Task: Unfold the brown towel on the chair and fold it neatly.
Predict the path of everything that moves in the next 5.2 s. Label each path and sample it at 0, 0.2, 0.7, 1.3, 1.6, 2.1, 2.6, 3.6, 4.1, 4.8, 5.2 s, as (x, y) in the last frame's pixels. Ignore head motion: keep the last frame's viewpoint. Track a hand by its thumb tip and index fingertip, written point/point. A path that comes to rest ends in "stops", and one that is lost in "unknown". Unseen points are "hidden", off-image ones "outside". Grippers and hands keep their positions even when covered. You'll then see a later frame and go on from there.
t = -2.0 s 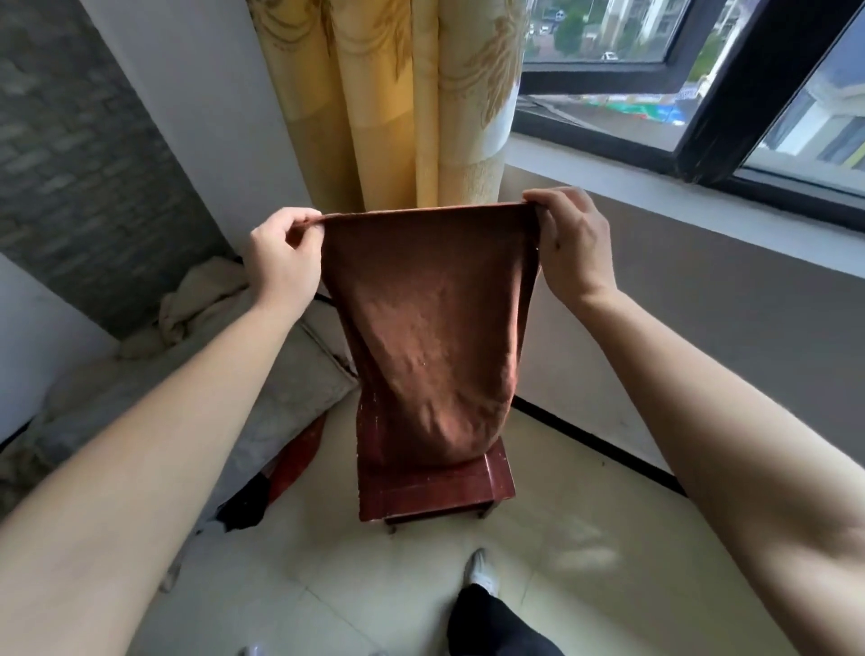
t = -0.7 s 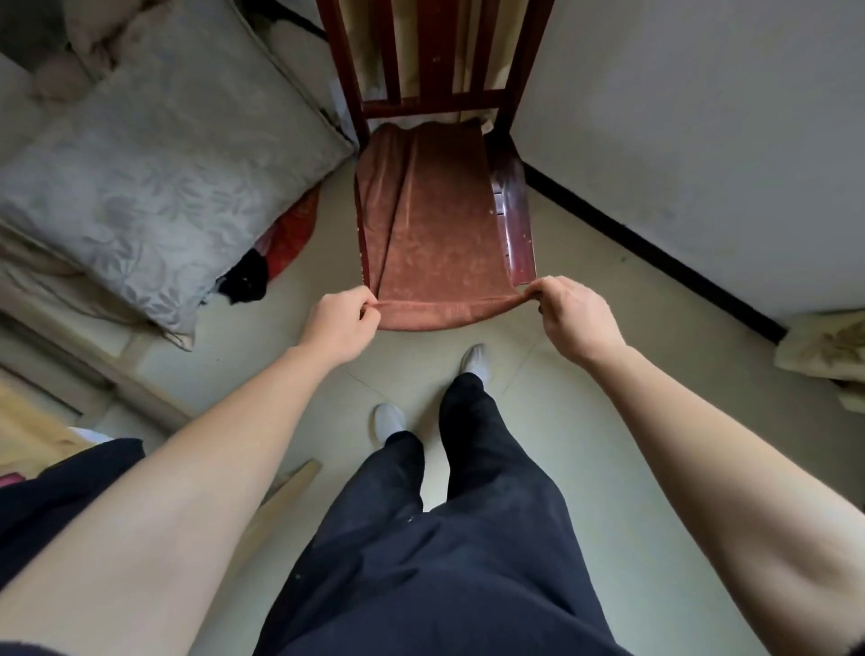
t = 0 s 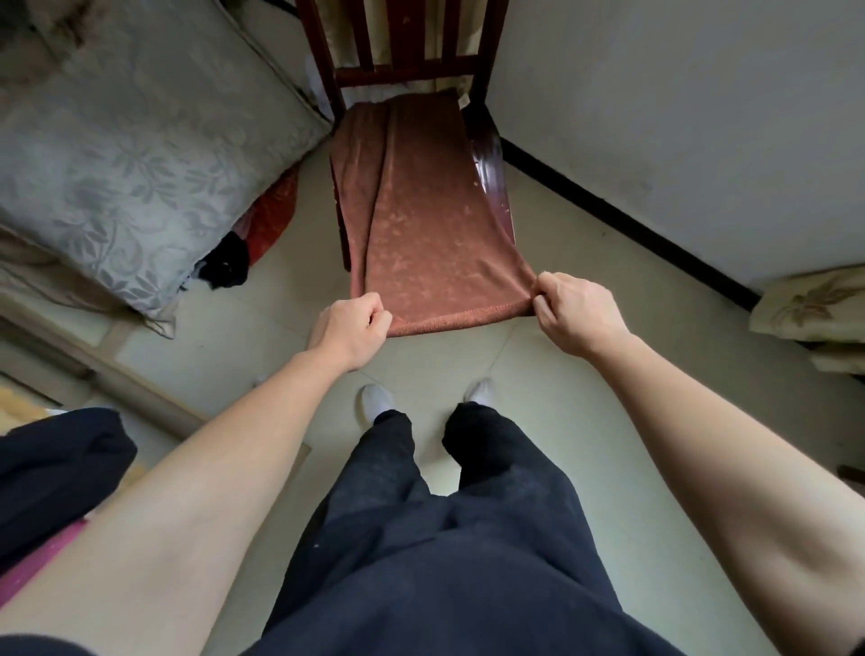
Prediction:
brown towel: (426, 227) (429, 249) (429, 216) (407, 192) (411, 198) (408, 197) (408, 83) (423, 181) (412, 171) (421, 171) (436, 188)
left hand: (380, 312)/(376, 326) (387, 325)/(384, 340) (341, 230)/(346, 229) (333, 154)/(337, 157) (347, 156)/(341, 160) (356, 170)/(346, 164) (310, 64)/(317, 57) (364, 228)/(367, 225) (334, 152)/(326, 141) (425, 212)/(411, 153) (442, 224)/(424, 168)
right hand: (541, 293)/(542, 299) (546, 308)/(546, 312) (520, 199)/(500, 190) (464, 137)/(452, 125) (453, 144)/(446, 122) (466, 150)/(469, 142) (512, 37)/(516, 27) (495, 190)/(495, 195) (468, 126)/(474, 125) (471, 161)/(490, 175) (483, 175)/(494, 182)

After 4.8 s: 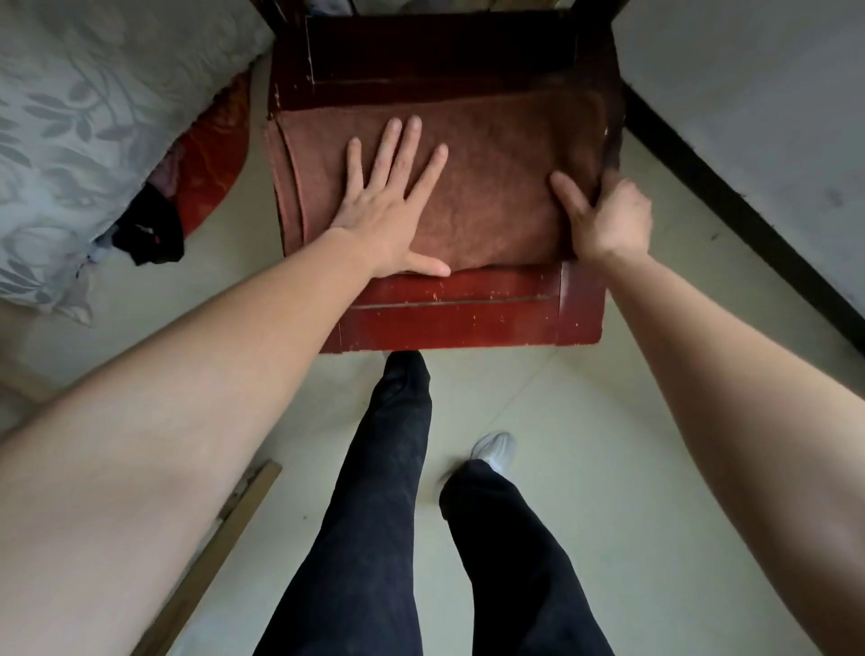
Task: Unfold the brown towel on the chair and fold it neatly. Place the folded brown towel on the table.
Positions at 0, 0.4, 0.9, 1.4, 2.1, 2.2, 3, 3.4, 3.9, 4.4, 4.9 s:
brown towel: (453, 183) (473, 220) (406, 220) (369, 232) (385, 251) (391, 267) outside outside outside outside outside
left hand: (450, 271)/(436, 144) (478, 297)/(459, 179) (213, 171)/(263, 194) (235, 184)/(278, 215) (337, 263)/(333, 244) (343, 282)/(350, 266) unknown
right hand: (557, 176)/(585, 200) (578, 215)/(592, 220) (421, 206)/(459, 141) (398, 259)/(383, 230) (420, 271)/(413, 236) (430, 293)/(420, 276) unknown

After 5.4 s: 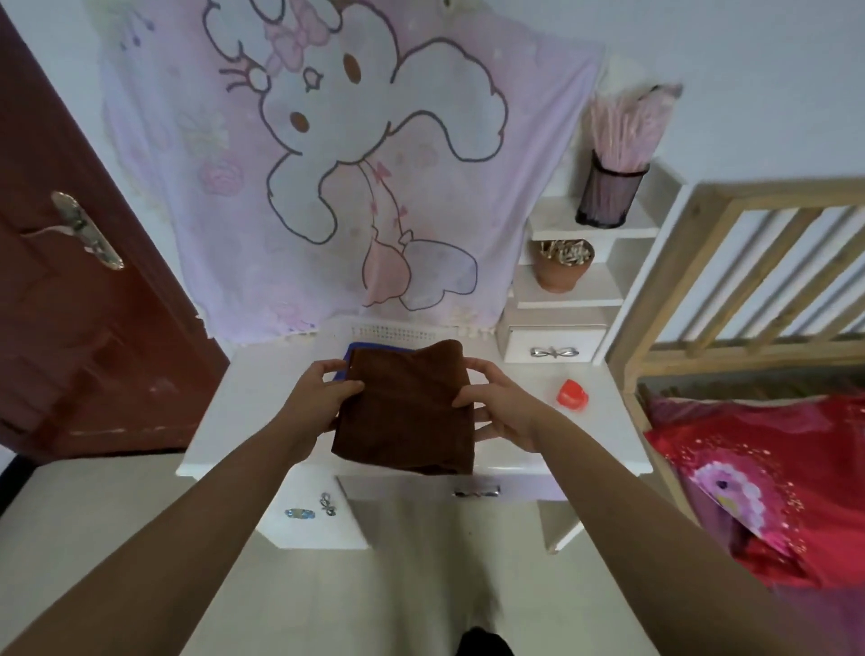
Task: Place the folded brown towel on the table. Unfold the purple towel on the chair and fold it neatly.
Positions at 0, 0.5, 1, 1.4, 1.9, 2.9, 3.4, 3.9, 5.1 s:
brown towel: (404, 408) (381, 367) (377, 384) (379, 381) (385, 395) (385, 395) hidden hidden hidden
left hand: (361, 382)/(352, 365) (351, 337)/(352, 321) (344, 347)/(353, 334) (361, 361)/(375, 333) (355, 391)/(375, 349) (471, 302)/(488, 271) outside unknown
right hand: (458, 407)/(456, 367) (419, 347)/(423, 327) (400, 373)/(417, 358) (379, 367)/(398, 329) (374, 396)/(396, 353) (524, 340)/(570, 307) unknown

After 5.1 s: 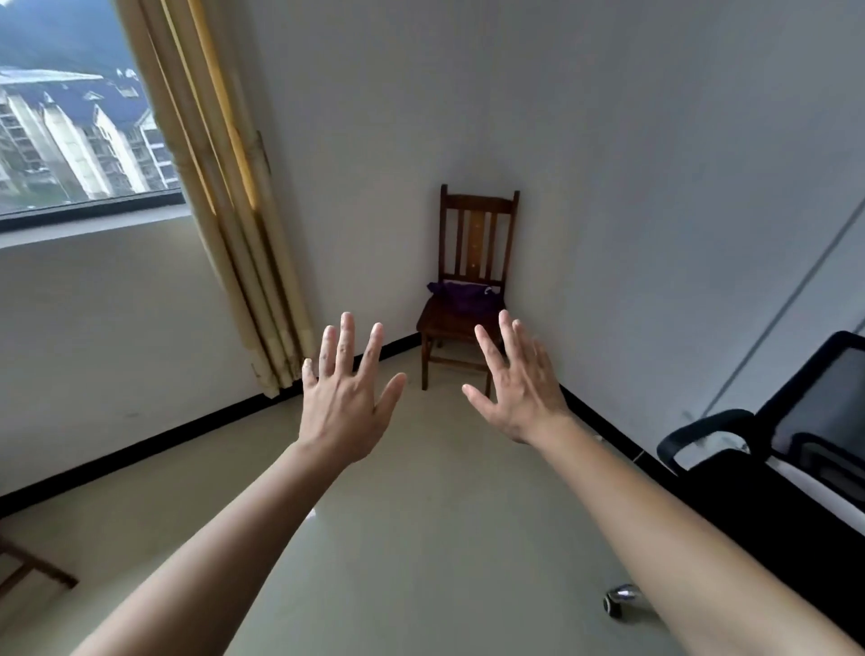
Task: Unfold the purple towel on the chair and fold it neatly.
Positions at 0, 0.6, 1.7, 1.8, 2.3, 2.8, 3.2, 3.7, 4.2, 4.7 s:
purple towel: (466, 296) (466, 296) (466, 296) (466, 296) (462, 299) (472, 306) (464, 264) (455, 209) (436, 209) (439, 173)
left hand: (399, 376)/(374, 327) (433, 247)/(425, 225) (432, 247)/(430, 245) (431, 263)/(430, 259) (441, 292)/(440, 282) (451, 297)/(451, 302) (453, 239)/(450, 245) (452, 196)/(440, 200) (425, 171)/(425, 169) (441, 121)/(441, 124)
right hand: (466, 386)/(485, 327) (484, 257)/(502, 230) (458, 260)/(468, 256) (456, 274)/(464, 269) (455, 299)/(456, 299) (475, 304)/(475, 307) (486, 239)/(483, 238) (479, 177)/(476, 175) (468, 162)/(467, 162) (460, 183)/(467, 170)

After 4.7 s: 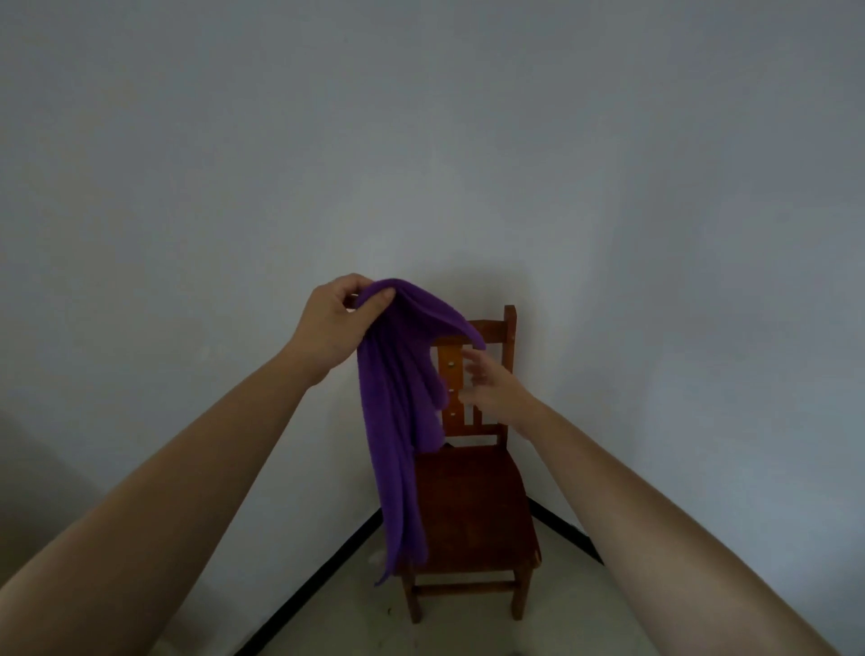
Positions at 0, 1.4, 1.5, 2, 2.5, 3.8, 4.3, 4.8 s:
purple towel: (401, 385) (461, 413) (461, 411) (456, 438) (473, 400) (468, 549) (470, 521) (464, 516)
left hand: (390, 289)/(390, 295) (399, 309)/(399, 312) (387, 310)/(387, 308) (362, 339)/(362, 328) (379, 305)/(375, 297) (407, 612)/(413, 611) (401, 536)/(406, 537) (402, 484)/(403, 484)
right hand: (454, 397)/(457, 352) (509, 339)/(538, 361) (511, 358)/(544, 369) (550, 353)/(557, 353) (549, 299)/(546, 291) (577, 584)/(559, 589) (551, 511)/(538, 512) (508, 457)/(502, 458)

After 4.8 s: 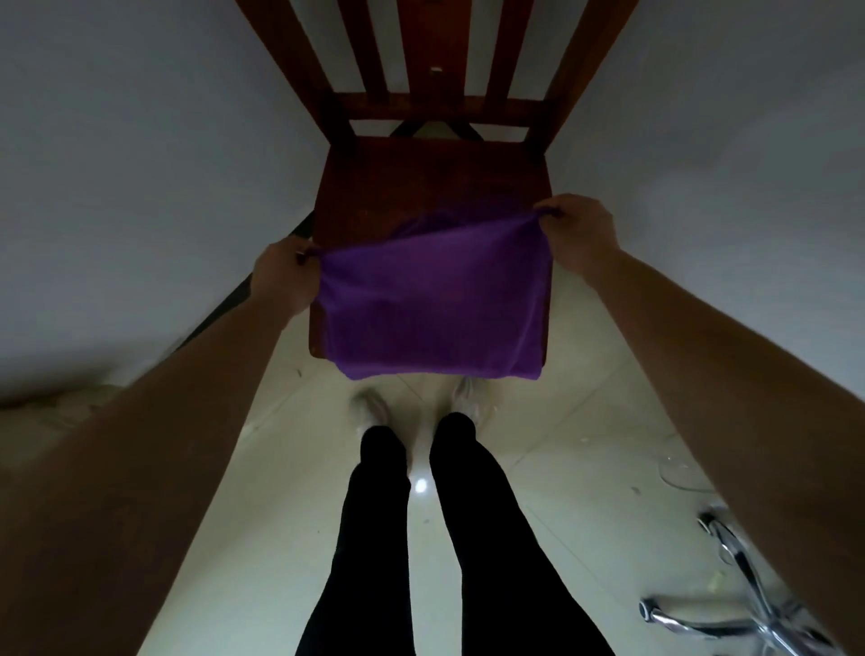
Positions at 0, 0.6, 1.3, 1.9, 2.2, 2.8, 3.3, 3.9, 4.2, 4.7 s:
purple towel: (435, 298) (436, 286) (431, 274) (431, 316) (424, 310) (400, 318) (407, 275) (431, 235) (429, 240) (436, 242)
left hand: (308, 257)/(315, 248) (332, 216)/(322, 200) (369, 385)/(351, 377) (373, 400)/(368, 392) (348, 414)/(347, 406) (191, 317)/(175, 285) (203, 155)/(210, 148) (320, 267)/(313, 267) (326, 291)/(314, 284) (411, 263)/(401, 191)
right hand: (546, 215)/(531, 208) (518, 197)/(535, 188) (513, 390)/(516, 381) (488, 391)/(485, 389) (497, 405)/(496, 403) (619, 343)/(640, 297) (590, 151)/(578, 146) (520, 261)/(535, 251) (514, 282)/(527, 277) (459, 264)/(480, 184)

